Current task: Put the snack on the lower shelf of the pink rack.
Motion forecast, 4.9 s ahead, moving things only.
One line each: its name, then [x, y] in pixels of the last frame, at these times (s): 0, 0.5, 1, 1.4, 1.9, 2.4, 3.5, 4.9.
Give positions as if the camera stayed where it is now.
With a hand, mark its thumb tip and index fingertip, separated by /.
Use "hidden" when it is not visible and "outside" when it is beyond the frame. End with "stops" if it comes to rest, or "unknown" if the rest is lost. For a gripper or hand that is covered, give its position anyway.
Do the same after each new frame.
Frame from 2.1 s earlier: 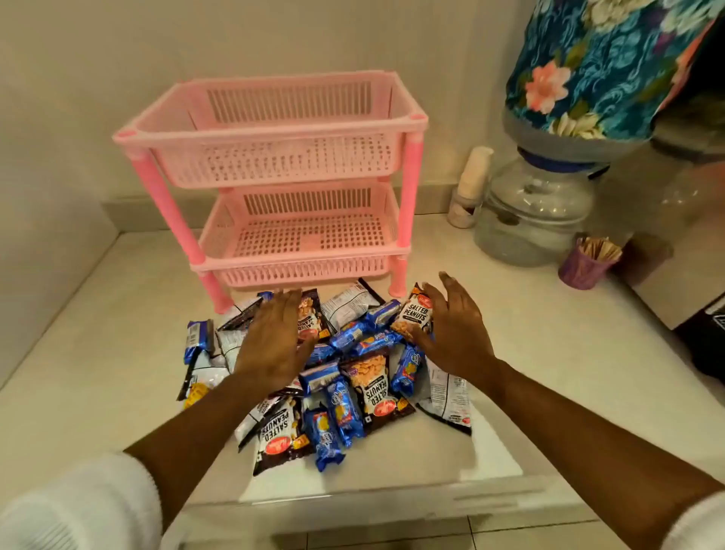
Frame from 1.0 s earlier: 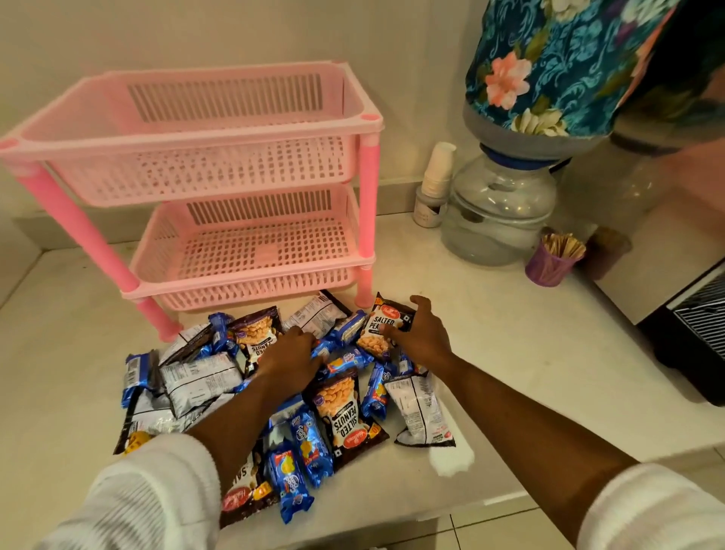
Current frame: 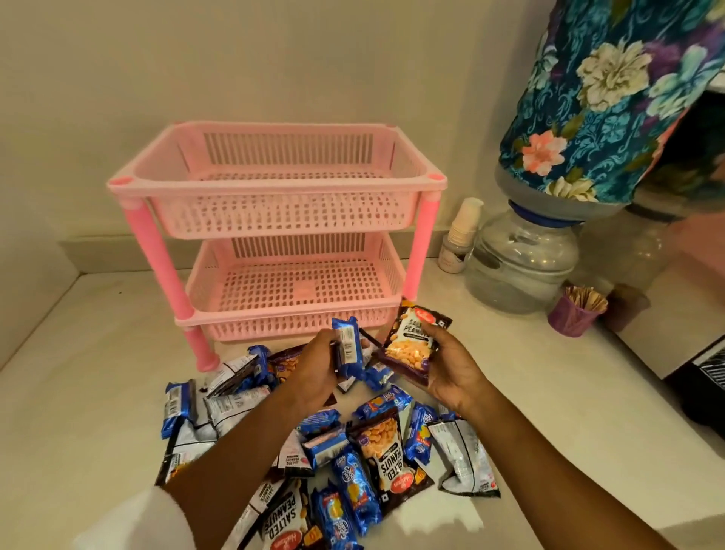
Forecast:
salted peanuts packet: [413, 338] [362, 264] [360, 287] [354, 292] [359, 292] stops
blue biscuit packet: [348, 347] [319, 284] [332, 290] [342, 300] [341, 299] stops
salted peanuts packet: [360, 361] [360, 361] [360, 361] [360, 361] [360, 361] [360, 361] [363, 348] [317, 338]
blue biscuit packet: [378, 375] [378, 375] [378, 375] [378, 375] [378, 375] [378, 375] [389, 375] [363, 332]
left hand: [339, 334]/[355, 333] [330, 275]/[319, 272] [342, 280]/[316, 269] [340, 294]/[331, 287] [342, 298]/[335, 281] [335, 292]/[334, 285] [362, 382]/[353, 338] [324, 331]/[315, 330]
right hand: [413, 326]/[397, 331] [357, 261]/[356, 260] [364, 283]/[370, 280] [371, 290]/[368, 277] [372, 297]/[374, 287] [379, 292]/[375, 287] [404, 384]/[385, 358] [364, 329]/[355, 326]

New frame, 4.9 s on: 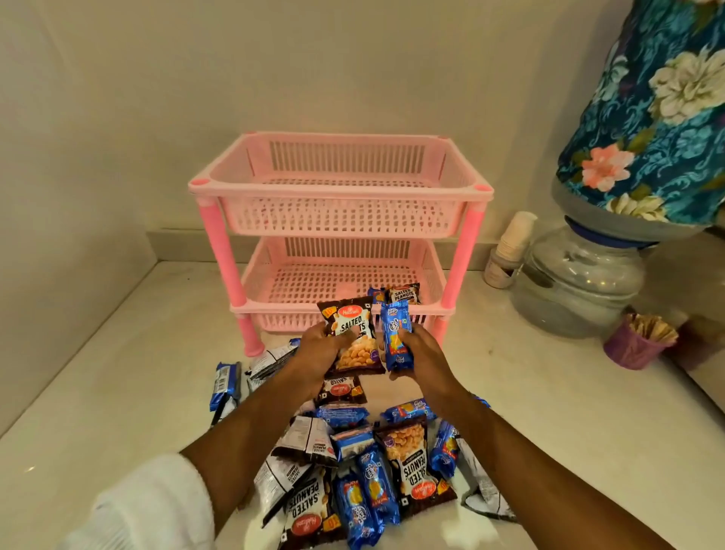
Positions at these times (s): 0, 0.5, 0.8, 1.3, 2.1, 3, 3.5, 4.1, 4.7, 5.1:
salted peanuts packet: [352, 336] [327, 279] [312, 267] [325, 289] [324, 296] [317, 294] stops
blue biscuit packet: [397, 335] [378, 275] [363, 269] [351, 291] [345, 297] stops
salted peanuts packet: [341, 389] [341, 389] [341, 389] [341, 389] [341, 389] [341, 389] [341, 389] [345, 375] [350, 368] [327, 320]
blue biscuit packet: [408, 412] [408, 412] [408, 412] [408, 412] [408, 412] [408, 412] [408, 412] [399, 407] [395, 388] [381, 357]
left hand: [360, 330]/[352, 328] [328, 280]/[328, 266] [313, 261]/[301, 245] [317, 288]/[312, 282] [317, 305]/[323, 283] [314, 298]/[322, 282] [326, 374]/[335, 357] [331, 382]/[337, 340] [347, 371]/[337, 349] [315, 319]/[314, 306]
right hand: [398, 332]/[389, 328] [379, 273]/[377, 270] [359, 265]/[364, 272] [346, 293]/[360, 289] [368, 300]/[369, 290] [388, 282]/[382, 268] [376, 377]/[372, 369] [414, 413]/[395, 386] [402, 403]/[393, 371] [373, 364]/[380, 337]

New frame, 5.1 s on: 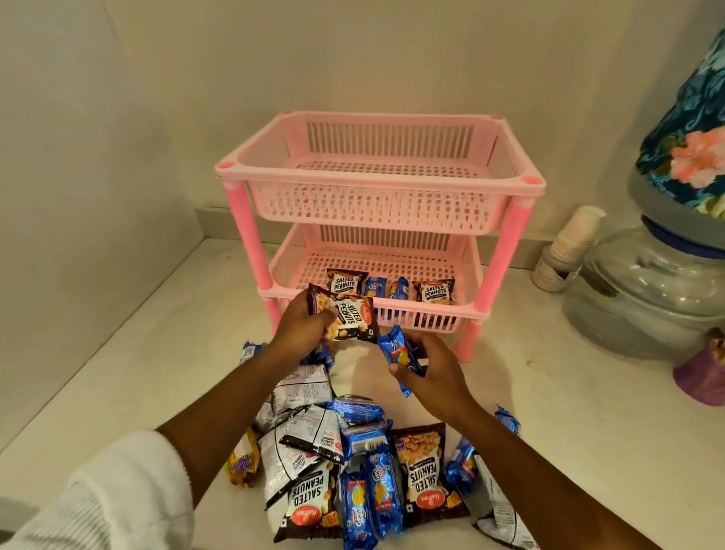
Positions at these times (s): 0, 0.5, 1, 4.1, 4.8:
salted peanuts packet: [346, 314] [331, 281] [320, 259] [303, 268] [307, 280]
blue biscuit packet: [400, 357] [368, 292] [356, 260] [316, 255] [316, 255]
salted peanuts packet: [301, 388] [301, 388] [301, 388] [301, 388] [317, 389]
left hand: [335, 311]/[334, 298] [328, 294]/[335, 264] [309, 266]/[319, 246] [320, 280]/[317, 286] [315, 366]/[327, 358]
right hand: [390, 364]/[401, 336] [359, 291]/[371, 274] [347, 254]/[358, 249] [320, 242]/[329, 245] [357, 384]/[357, 367]

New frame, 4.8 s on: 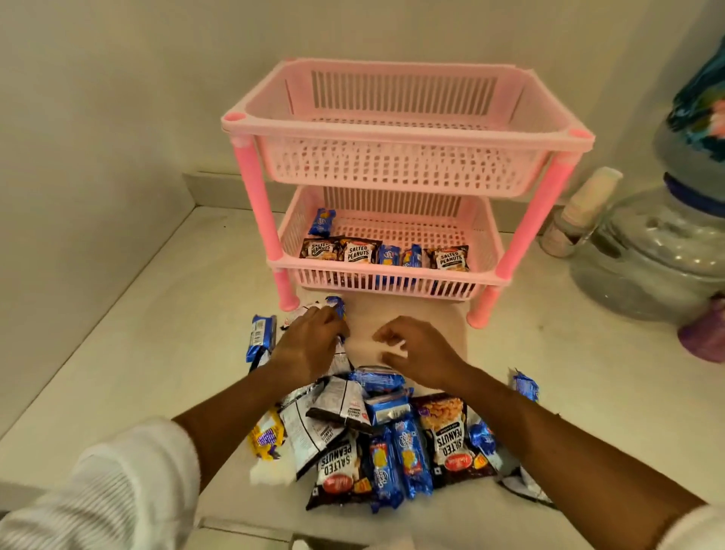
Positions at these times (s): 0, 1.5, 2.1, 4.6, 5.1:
salted peanuts packet: [334, 361] [351, 325] [351, 288] [363, 228] [353, 221]
blue biscuit packet: [377, 380] [386, 327] [375, 279] hidden [383, 224]
left hand: [334, 339]/[345, 330] [347, 321]/[352, 298] [361, 297]/[372, 286] [342, 249]/[354, 225] [358, 246]/[365, 225]
right hand: [380, 355]/[378, 338] [391, 329]/[392, 317] [379, 283]/[386, 269] unknown

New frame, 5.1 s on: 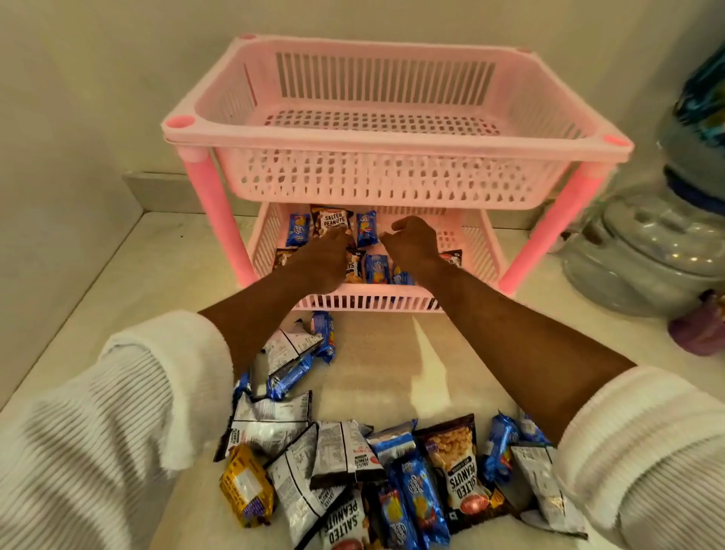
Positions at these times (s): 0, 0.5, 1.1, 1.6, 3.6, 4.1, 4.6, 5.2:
blue biscuit packet: [392, 442] [392, 442] [407, 430] [408, 405] hidden [388, 227] stops
salted peanuts packet: [460, 472] [460, 472] [443, 466] [453, 439] hidden [425, 232] [431, 234] [431, 234]
left hand: [344, 260]/[349, 235] [413, 396]/[412, 365] [413, 444]/[402, 418] [415, 411]/[399, 410] unknown
right hand: [383, 233]/[393, 230] [442, 361]/[448, 355] [435, 459]/[461, 432] [451, 426]/[470, 402] unknown

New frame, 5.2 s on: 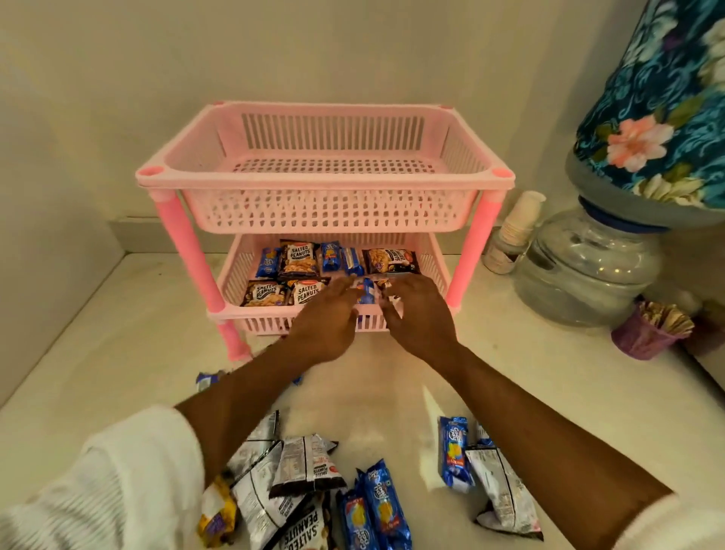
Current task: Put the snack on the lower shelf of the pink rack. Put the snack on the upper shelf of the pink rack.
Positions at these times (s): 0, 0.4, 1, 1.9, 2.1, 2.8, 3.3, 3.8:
salted peanuts packet: [504, 492] [504, 492] [497, 487] [514, 470] [529, 448] [485, 377] [468, 309] [475, 122]
blue biscuit packet: [455, 451] [455, 451] [453, 448] [446, 447] [439, 447] [437, 368] [406, 284] [392, 97]
blue biscuit packet: [483, 435] [483, 435] [483, 435] [463, 417] stops
left hand: [353, 309]/[362, 285] [372, 364]/[373, 340] [455, 441]/[451, 405] [467, 457]/[446, 425] [460, 456]/[440, 423] [477, 355]/[446, 340] [468, 284]/[411, 259] [435, 80]/[398, 60]
right hand: [386, 302]/[389, 294] [433, 351]/[433, 344] [485, 451]/[511, 433] [520, 484]/[527, 457] [540, 454]/[523, 436] [485, 386]/[466, 363] [462, 309]/[450, 276] [463, 90]/[456, 107]

